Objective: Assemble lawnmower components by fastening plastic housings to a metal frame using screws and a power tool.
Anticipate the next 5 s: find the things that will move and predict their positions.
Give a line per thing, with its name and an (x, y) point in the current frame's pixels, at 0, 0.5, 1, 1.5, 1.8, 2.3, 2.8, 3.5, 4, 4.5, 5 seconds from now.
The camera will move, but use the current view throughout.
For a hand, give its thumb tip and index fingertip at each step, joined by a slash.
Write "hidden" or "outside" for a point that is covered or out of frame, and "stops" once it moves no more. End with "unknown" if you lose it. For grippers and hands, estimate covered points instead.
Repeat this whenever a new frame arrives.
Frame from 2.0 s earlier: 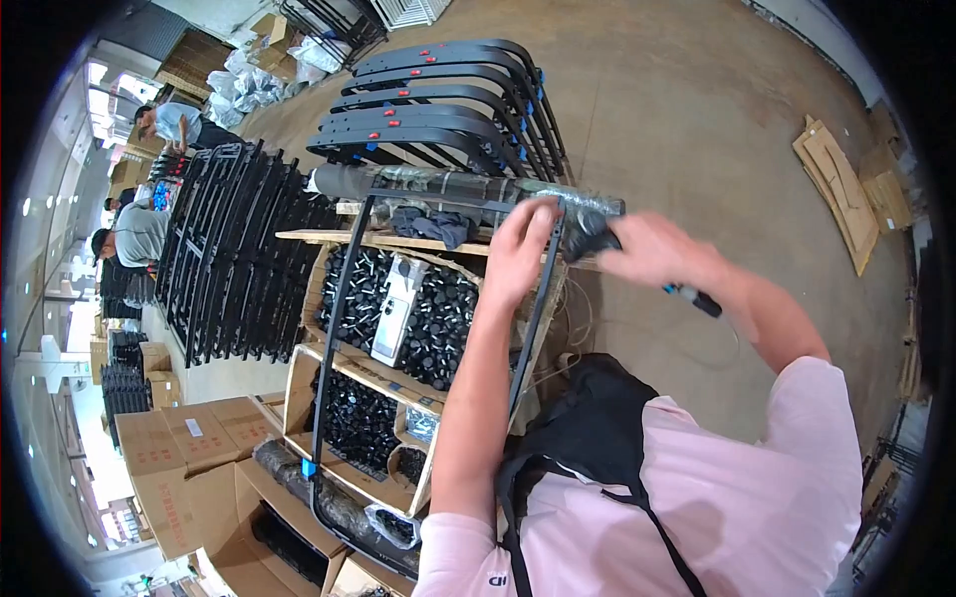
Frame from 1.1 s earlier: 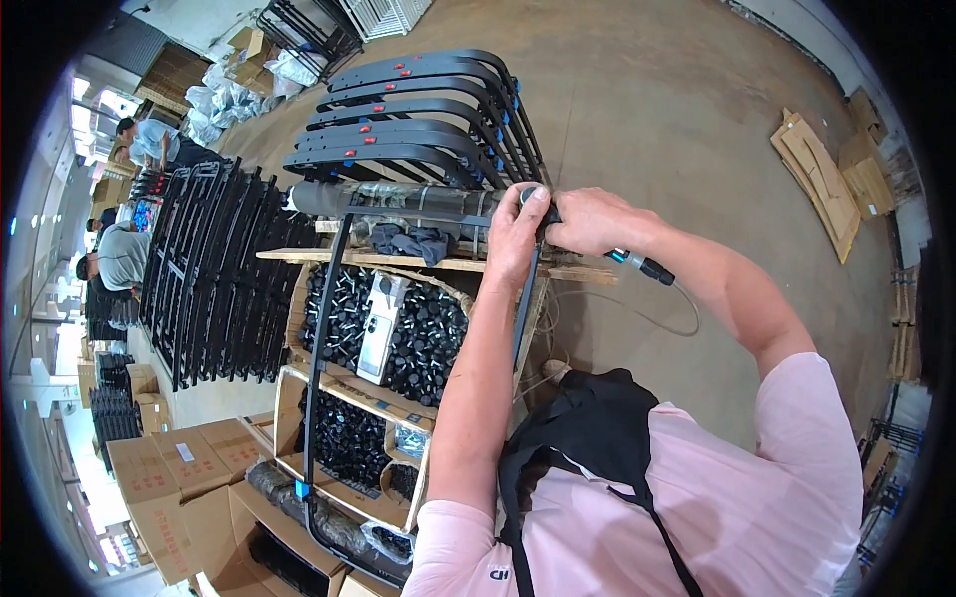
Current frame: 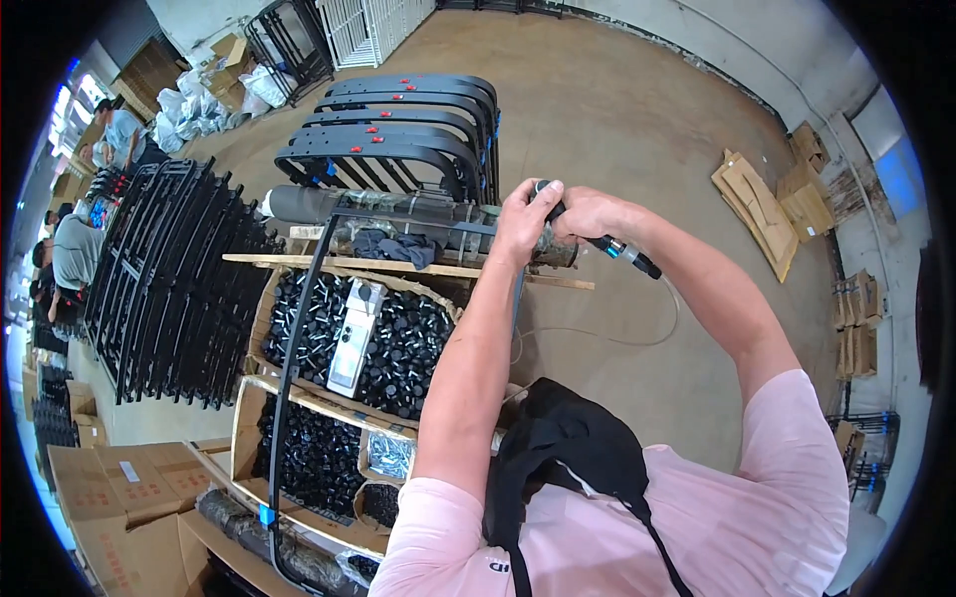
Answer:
black pneumatic drill with air hose: (568, 216) (364, 173) (315, 179) (324, 183) (322, 182) (320, 170) (257, 338) (261, 366) (263, 368) (257, 372) (412, 413)
left hand: (556, 185)/(559, 194) (335, 147)/(348, 152) (287, 165)/(299, 165) (299, 166)/(309, 168) (296, 167)/(304, 167) (292, 156)/(299, 160) (221, 328)/(233, 324) (226, 358)/(237, 351) (231, 359)/(239, 352) (222, 361)/(231, 355) (378, 398)/(383, 387)
right hand: (561, 235)/(569, 239) (361, 183)/(373, 186) (317, 185)/(327, 189) (320, 191)/(341, 188) (324, 198)/(332, 198) (321, 183)/(323, 185) (251, 354)/(271, 345) (255, 382)/(272, 369) (267, 385)/(276, 381) (263, 387)/(271, 382) (420, 427)/(448, 406)

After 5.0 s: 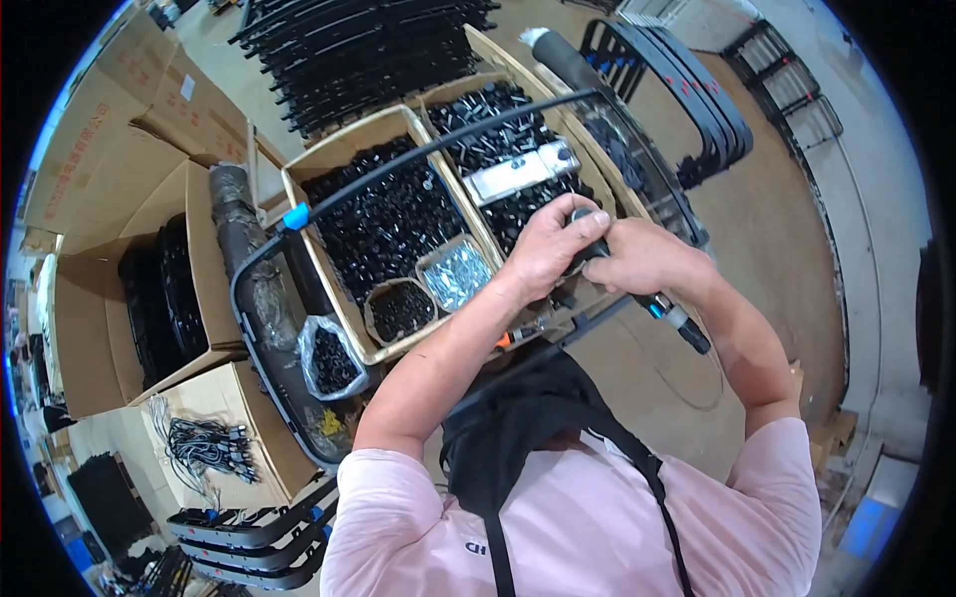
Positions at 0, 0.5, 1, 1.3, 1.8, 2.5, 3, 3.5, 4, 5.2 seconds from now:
black pneumatic drill with air hose: (602, 254) (619, 349) (614, 355) (613, 351) (611, 358) (618, 351) (600, 343) (392, 333) (346, 299) (340, 288)
left hand: (603, 216)/(601, 216) (622, 320)/(618, 316) (617, 327)/(613, 322) (617, 325)/(613, 319) (612, 337)/(608, 330) (629, 336)/(621, 327) (613, 343)/(592, 332) (376, 304)/(383, 318) (332, 274)/(336, 290) (327, 264)/(321, 286)
right hand: (598, 270)/(621, 278) (614, 365)/(635, 361) (613, 370)/(624, 362) (610, 368)/(622, 354) (604, 373)/(609, 349) (614, 369)/(611, 349) (591, 370)/(579, 323) (420, 357)/(394, 313) (365, 318)/(345, 279) (355, 311)/(341, 262)

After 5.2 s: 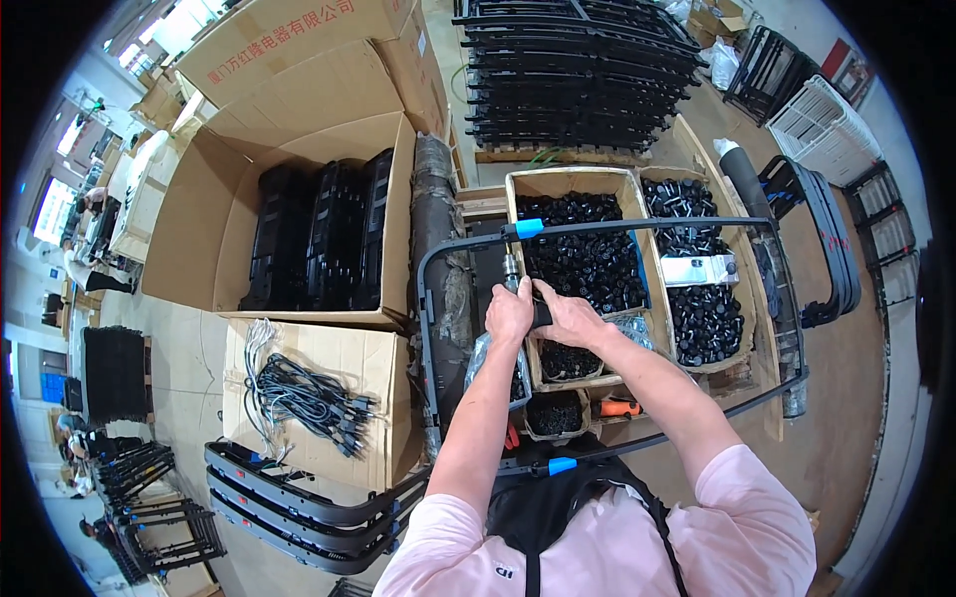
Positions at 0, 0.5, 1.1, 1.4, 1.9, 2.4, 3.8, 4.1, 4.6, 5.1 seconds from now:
black pneumatic drill with air hose: (529, 306) (527, 308) (528, 314) (545, 320) (548, 312) (547, 308) (547, 306) (548, 312) (568, 355) (564, 510)
left hand: (527, 279)/(504, 295) (527, 280)/(501, 295) (528, 290)/(502, 303) (544, 297)/(516, 307) (549, 291)/(520, 299) (549, 284)/(519, 291) (551, 282)/(518, 286) (552, 288)/(519, 291) (572, 330)/(538, 335) (570, 495)/(557, 495)
right hand: (538, 333)/(541, 284) (538, 335)/(537, 305) (537, 344)/(539, 314) (556, 349)/(558, 307) (561, 340)/(562, 299) (559, 332)/(562, 292) (557, 334)/(556, 304) (558, 339)/(557, 308) (583, 387)/(581, 349) (579, 529)/(580, 506)

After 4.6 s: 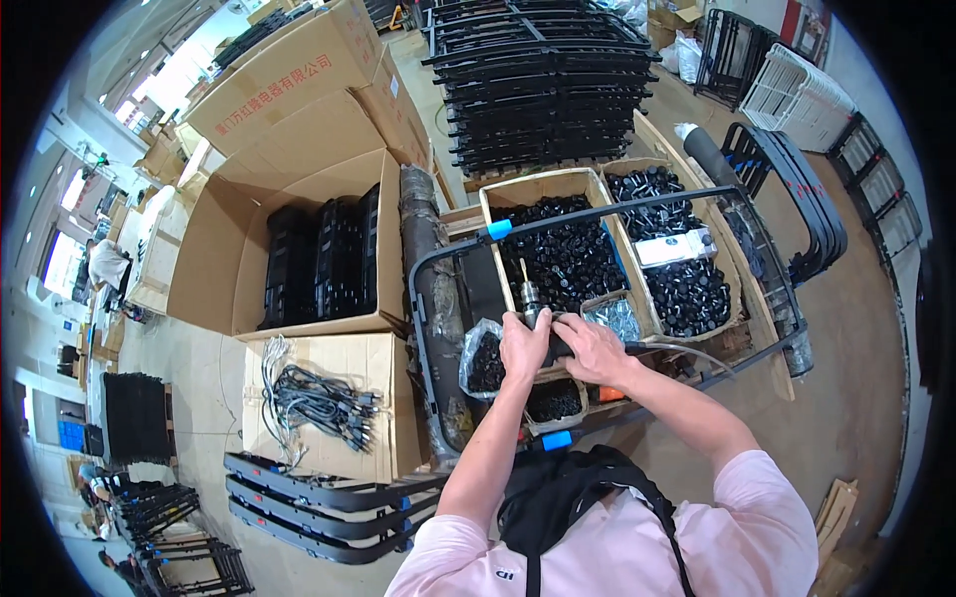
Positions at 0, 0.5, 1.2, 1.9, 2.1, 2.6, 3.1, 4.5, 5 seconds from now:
black pneumatic drill with air hose: (548, 336) (568, 489) (556, 499) (551, 491) (552, 489) (551, 493) (548, 499) (566, 486) (563, 477)
left hand: (548, 312)/(520, 324) (570, 472)/(560, 476) (549, 475)/(547, 482) (548, 465)/(540, 471) (548, 463)/(539, 468) (545, 465)/(538, 471) (544, 473)/(538, 479) (564, 461)/(552, 467) (561, 452)/(548, 458)
right hand: (566, 363)/(557, 326) (587, 509)/(581, 481) (568, 520)/(566, 485) (566, 512)/(566, 469) (567, 509)/(565, 468) (567, 511)/(565, 494) (565, 518)/(564, 500) (582, 510)/(585, 469) (580, 501)/(579, 468)

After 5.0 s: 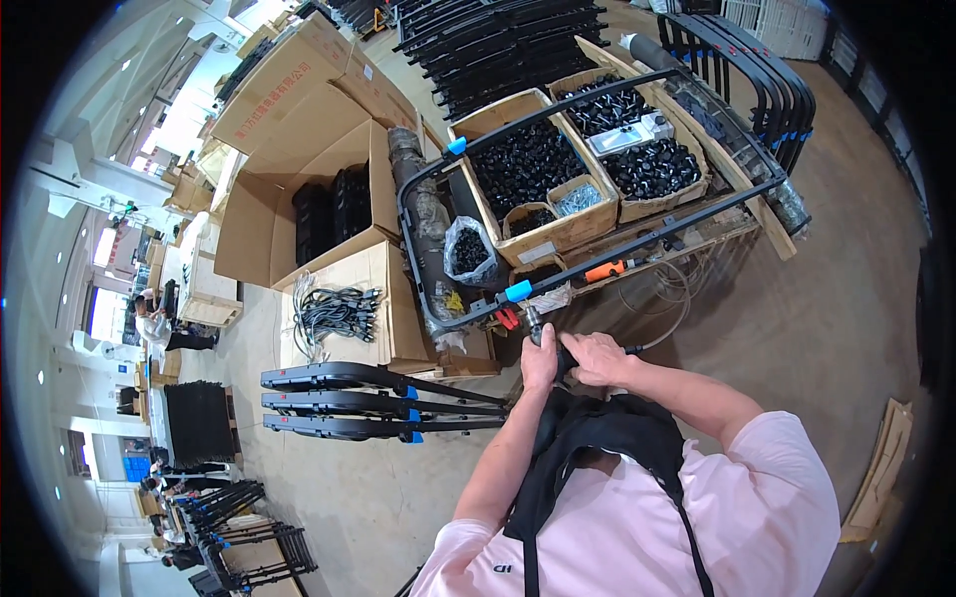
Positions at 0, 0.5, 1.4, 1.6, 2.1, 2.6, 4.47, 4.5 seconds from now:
black pneumatic drill with air hose: (556, 352) (557, 359) (614, 373) (654, 359) (710, 298) (714, 229) stops
left hand: (548, 325)/(543, 340) (549, 332)/(546, 347) (606, 344)/(598, 363) (653, 333)/(634, 340) (636, 194)/(631, 189) (627, 199)/(626, 197) (665, 73)/(669, 69) (664, 74)/(669, 69)
right hand: (575, 374)/(568, 338) (577, 376)/(569, 358) (631, 395)/(630, 369) (661, 385)/(666, 361) (709, 326)/(721, 314) (714, 253)/(725, 249) (757, 199)/(754, 193) (757, 198)/(754, 192)

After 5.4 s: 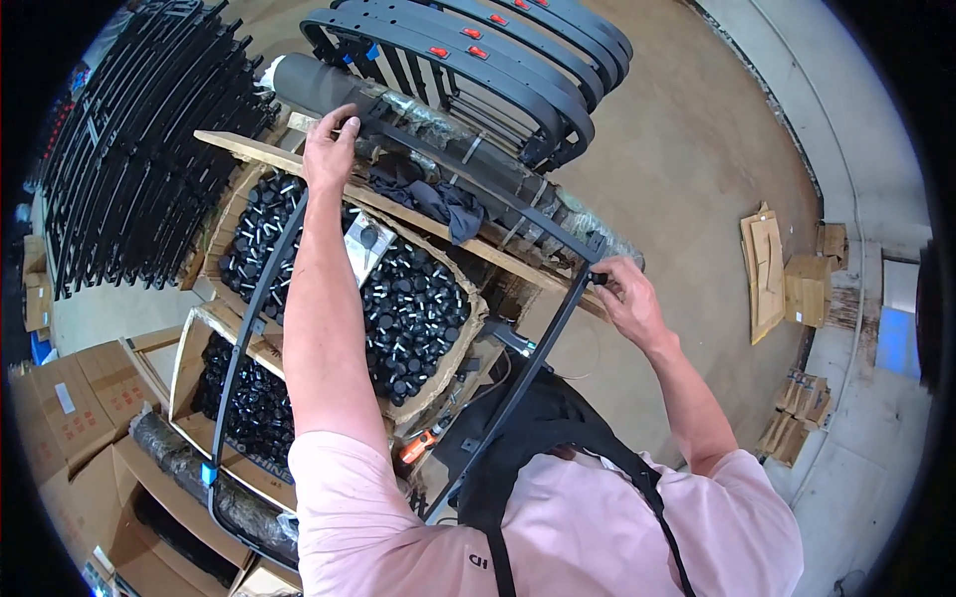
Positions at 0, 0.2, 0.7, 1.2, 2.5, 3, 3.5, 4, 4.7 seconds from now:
black knob screw: (344, 124) (345, 123) (346, 122) (354, 120) (358, 116) (354, 123) (370, 115) stops
left hand: (353, 123)/(349, 109) (343, 123)/(342, 107) (349, 123)/(345, 109) (353, 120)/(348, 108) (369, 118)/(317, 105) (361, 119)/(309, 101) (364, 117)/(335, 134) (375, 144)/(353, 134) (257, 251)/(256, 243)
right hand: (601, 289)/(599, 269) (595, 286)/(595, 266) (588, 262)/(600, 255) (593, 286)/(617, 267) (588, 267)/(611, 274) stops

